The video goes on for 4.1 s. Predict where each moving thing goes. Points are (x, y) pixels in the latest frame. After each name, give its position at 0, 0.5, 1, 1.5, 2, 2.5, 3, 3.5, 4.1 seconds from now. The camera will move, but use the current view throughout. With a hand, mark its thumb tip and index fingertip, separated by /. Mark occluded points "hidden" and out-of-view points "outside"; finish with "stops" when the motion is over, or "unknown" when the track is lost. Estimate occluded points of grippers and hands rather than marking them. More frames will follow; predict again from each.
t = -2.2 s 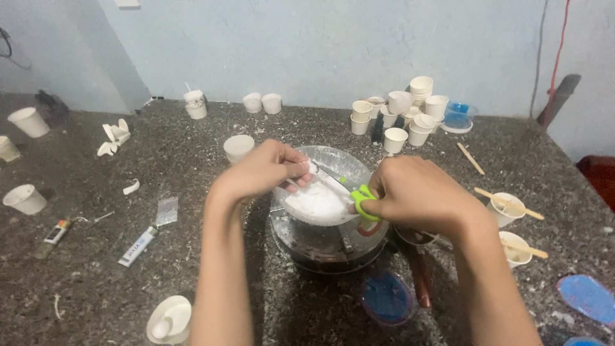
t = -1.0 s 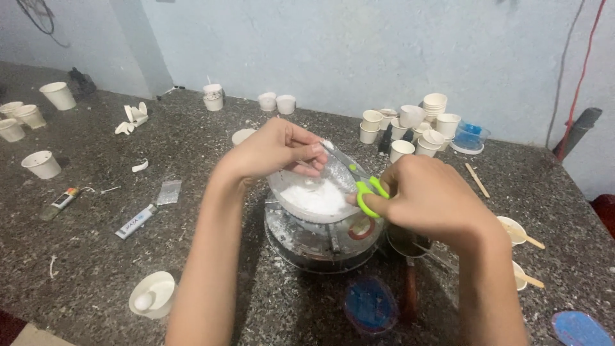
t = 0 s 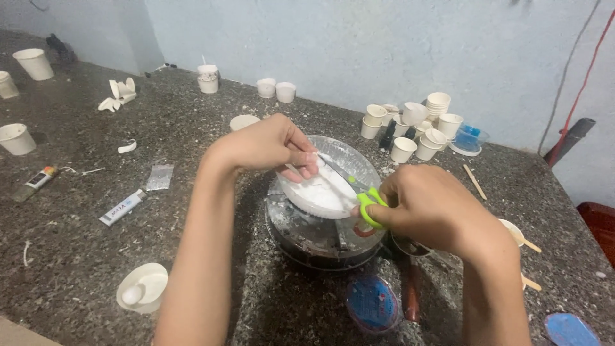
green-handled scissors: (356, 186) (372, 183) (386, 164) (379, 171) (384, 155) (378, 157) (374, 159) stops
small white wax piece: (318, 160) (313, 151) (317, 133) (325, 133) (330, 128) (338, 128) (337, 134) (334, 125) (335, 123)
left hand: (313, 166)/(318, 172) (311, 155)/(314, 164) (316, 139)/(314, 140) (326, 144)/(326, 131) (330, 131)/(329, 126) (337, 134)/(334, 124) (336, 135)/(332, 124) (332, 129)/(328, 122) (334, 128)/(329, 120)
right hand: (368, 212)/(411, 211) (377, 200)/(431, 201) (417, 183)/(414, 184) (398, 193)/(412, 200) (407, 184)/(418, 193) (396, 187)/(410, 193) (393, 187)/(413, 201) (393, 191)/(412, 201) (389, 188)/(412, 201)

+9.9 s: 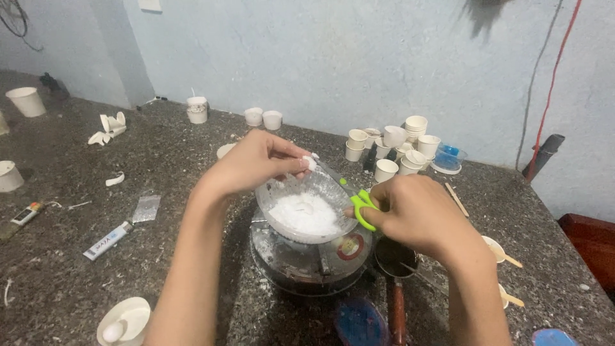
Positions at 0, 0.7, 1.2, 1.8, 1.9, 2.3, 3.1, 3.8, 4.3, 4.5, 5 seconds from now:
green-handled scissors: (347, 188) (343, 189) (343, 189) (343, 190) (343, 191) (342, 188) (353, 194) (348, 196) (340, 205) (339, 204) (347, 204)
small white wax piece: (310, 162) (310, 158) (306, 157) (306, 158) (307, 159) (305, 158) (302, 165) (310, 172) (309, 176) (307, 173) (312, 171)
left hand: (306, 165)/(308, 159) (307, 168)/(308, 158) (304, 165)/(305, 156) (304, 166)/(305, 156) (305, 164)/(306, 156) (306, 164)/(305, 155) (301, 166)/(305, 161) (315, 181)/(318, 176) (309, 187)/(317, 190) (306, 185)/(314, 192) (309, 185)/(317, 188)
right hand: (363, 210)/(385, 230) (354, 210)/(381, 231) (356, 210)/(385, 228) (353, 212)/(381, 232) (352, 213)/(381, 233) (352, 208)/(379, 231) (369, 214)/(386, 231) (360, 223)/(377, 236) (344, 232)/(382, 241) (342, 231)/(381, 245) (357, 235)/(394, 246)

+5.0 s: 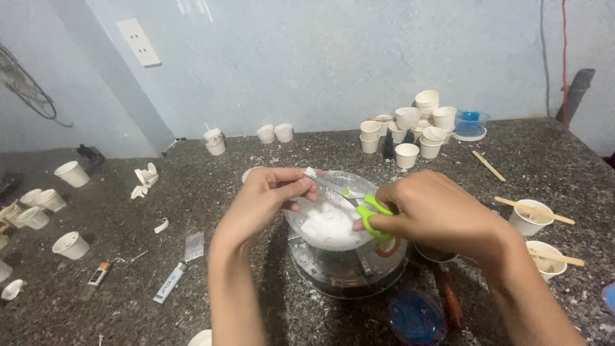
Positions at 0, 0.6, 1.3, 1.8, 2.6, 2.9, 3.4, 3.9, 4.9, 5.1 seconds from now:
green-handled scissors: (351, 196) (362, 198) (363, 207) (364, 190) (357, 197) stops
small white wax piece: (310, 173) (318, 175) (310, 181) (310, 181) (317, 184) (317, 182) (314, 179) stops
left hand: (310, 187)/(320, 187) (318, 188)/(328, 188) (310, 189)/(318, 197) (307, 186)/(315, 194) (317, 191)/(321, 200) (315, 192)/(320, 199) (315, 188)/(322, 194) stops
right hand: (367, 224)/(406, 227) (384, 223)/(423, 223) (377, 229)/(417, 232) (376, 215)/(422, 206) (375, 220)/(412, 218) (373, 226)/(409, 216) (367, 224)/(410, 217) (372, 224)/(410, 215) (382, 220)/(413, 208) (382, 218)/(413, 210)

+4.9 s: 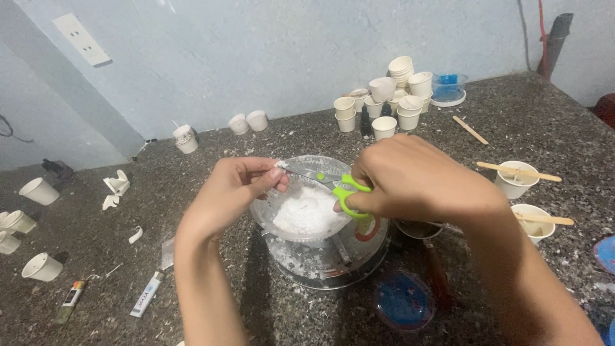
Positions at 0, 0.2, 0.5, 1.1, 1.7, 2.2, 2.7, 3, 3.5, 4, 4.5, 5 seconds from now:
green-handled scissors: (328, 181) (328, 181) (330, 180) (339, 187) (345, 183) (336, 182) (335, 182) (338, 183) (337, 182) (334, 184) (341, 185) (347, 177)
small white wax piece: (281, 165) (281, 165) (283, 165) (280, 163) (291, 171) (301, 171) (301, 176) (301, 175) (300, 169) (294, 169) (297, 175) (302, 171)
left hand: (281, 177)/(291, 181) (281, 177)/(290, 179) (281, 175)/(290, 183) (281, 173)/(290, 169) (293, 179)/(297, 175) (301, 181)/(311, 181) (300, 180)/(304, 187) (299, 179)/(306, 184) (298, 181)/(305, 177) (296, 180)/(301, 177) (300, 181)/(303, 178) (303, 177)/(308, 183)
right hand: (358, 203)/(387, 187) (358, 200)/(388, 189) (363, 199)/(394, 185) (363, 207)/(397, 190) (371, 206)/(408, 185) (351, 210)/(396, 187) (357, 209)/(393, 192) (358, 207)/(395, 189) (349, 210)/(396, 191) (353, 211)/(390, 195) (352, 210)/(395, 188) (356, 207)/(412, 199)

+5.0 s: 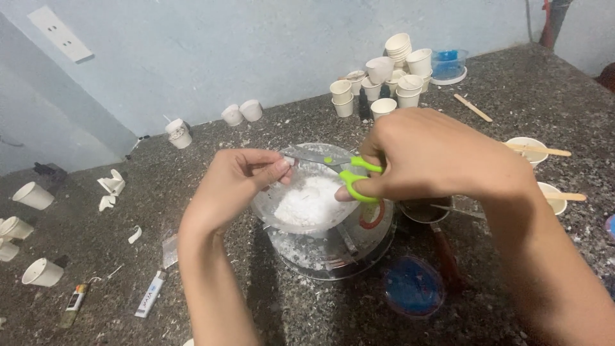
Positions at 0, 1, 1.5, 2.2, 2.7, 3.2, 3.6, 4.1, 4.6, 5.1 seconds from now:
green-handled scissors: (334, 164) (328, 172) (324, 173) (335, 166) (326, 172) (330, 172) (324, 171) (327, 165) (327, 165) (321, 163)
small white wax piece: (288, 161) (281, 167) (285, 160) (285, 163) (286, 159) (290, 168) (287, 159) (288, 157) (284, 148) (281, 146)
left hand: (290, 167)/(296, 173) (282, 173)/(287, 166) (288, 171)/(294, 167) (284, 170)/(291, 170) (289, 169)/(295, 166) (290, 174)/(296, 178) (290, 171)/(297, 170) (291, 164)/(295, 162) (282, 163)/(287, 149) (276, 161)/(281, 144)
right hand: (346, 195)/(403, 184) (353, 199)/(391, 170) (343, 204)/(392, 188) (344, 199)/(404, 166) (351, 200)/(393, 180) (351, 200)/(393, 183) (338, 200)/(383, 183) (348, 192)/(391, 180) (344, 193)/(389, 175) (338, 196)/(388, 185)

